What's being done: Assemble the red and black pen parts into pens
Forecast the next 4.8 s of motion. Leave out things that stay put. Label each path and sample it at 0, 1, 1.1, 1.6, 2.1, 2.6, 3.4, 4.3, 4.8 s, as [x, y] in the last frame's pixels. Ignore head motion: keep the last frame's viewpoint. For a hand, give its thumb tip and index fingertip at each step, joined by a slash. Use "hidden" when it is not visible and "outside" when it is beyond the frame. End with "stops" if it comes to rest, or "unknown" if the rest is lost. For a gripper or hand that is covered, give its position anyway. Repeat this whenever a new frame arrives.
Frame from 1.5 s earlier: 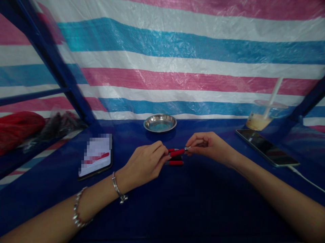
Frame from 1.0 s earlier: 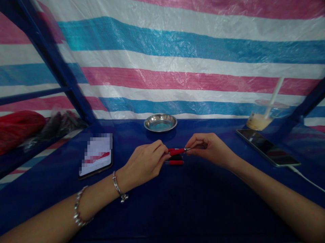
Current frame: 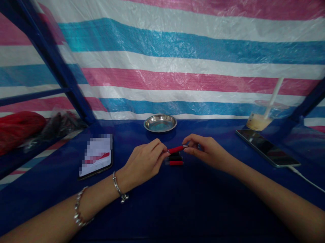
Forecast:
red pen barrel: [175, 149] [168, 142] [165, 143] [164, 148] [166, 147] stops
red pen barrel: [175, 163] [175, 163] [175, 163] [175, 163] [175, 163] [175, 165] [176, 152] stops
silver pen tip: [185, 146] [176, 140] [172, 141] [171, 145] stops
silver pen tip: hidden hidden hidden hidden hidden [190, 149] [186, 149] [186, 145] [179, 144]
left hand: [167, 154]/[165, 153] [161, 147]/[159, 146] [159, 146]/[156, 146] [158, 148]/[158, 147] [166, 155]/[167, 154] [169, 167]/[167, 165] [168, 156]/[166, 156] [167, 154]/[166, 153] [168, 154]/[166, 153]
right hand: [185, 149]/[183, 148] [188, 146]/[188, 145] [194, 144]/[193, 145] [200, 149]/[199, 148] [198, 148]/[199, 147] [190, 150]/[190, 149] [186, 155]/[188, 149] [186, 148]/[184, 148] [185, 147]/[187, 154]

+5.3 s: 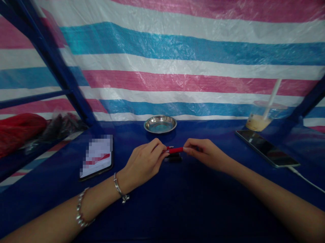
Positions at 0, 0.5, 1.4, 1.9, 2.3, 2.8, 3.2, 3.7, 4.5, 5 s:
red pen barrel: [175, 151] [161, 146] [163, 145] stops
black pen barrel: [175, 159] [175, 159] [175, 159] [175, 157] [176, 152] [176, 151] [176, 150] [176, 150] [157, 139] [160, 145]
silver pen tip: hidden hidden hidden [188, 149] [185, 149] [186, 149] [185, 148] [176, 143] [164, 136] [168, 145]
left hand: [167, 153]/[165, 153] [154, 147]/[152, 148] [164, 157]/[167, 154] [167, 160]/[166, 159] [167, 157]/[166, 156] [167, 156]/[166, 156] [167, 155]/[166, 154] [166, 154]/[166, 153] [152, 142]/[149, 142] [152, 147]/[152, 147]
right hand: [185, 150]/[186, 154] [194, 140]/[194, 142] [194, 144]/[197, 145] [188, 150]/[188, 149] [186, 152]/[186, 149] [185, 152]/[186, 150] [184, 149]/[184, 149] [185, 148]/[185, 152] [187, 144]/[187, 148] [194, 141]/[195, 143]

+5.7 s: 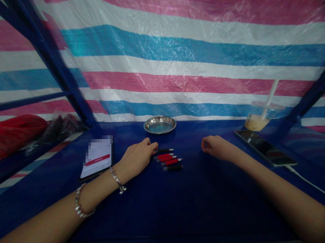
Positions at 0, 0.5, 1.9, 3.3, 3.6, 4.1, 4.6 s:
red pen barrel: [172, 162] [172, 162] [172, 162] [172, 162] [172, 162] [172, 162] [177, 183]
black pen barrel: [174, 167] [177, 179] [175, 151] [175, 149] [176, 151] [167, 141] [163, 149]
silver pen tip: hidden hidden [184, 148] [184, 146] [185, 149] [175, 137] [171, 147]
left hand: [155, 150]/[156, 151] [169, 175]/[166, 169] [166, 157]/[166, 158] [166, 155]/[165, 155] [166, 154]/[165, 154] [158, 147]/[157, 146] [157, 148]/[160, 148]
right hand: [206, 149]/[204, 150] [205, 147]/[203, 149] [186, 152]/[184, 148] [185, 146]/[186, 153] [185, 147]/[188, 155] [195, 182]/[192, 163] [187, 183]/[184, 180]

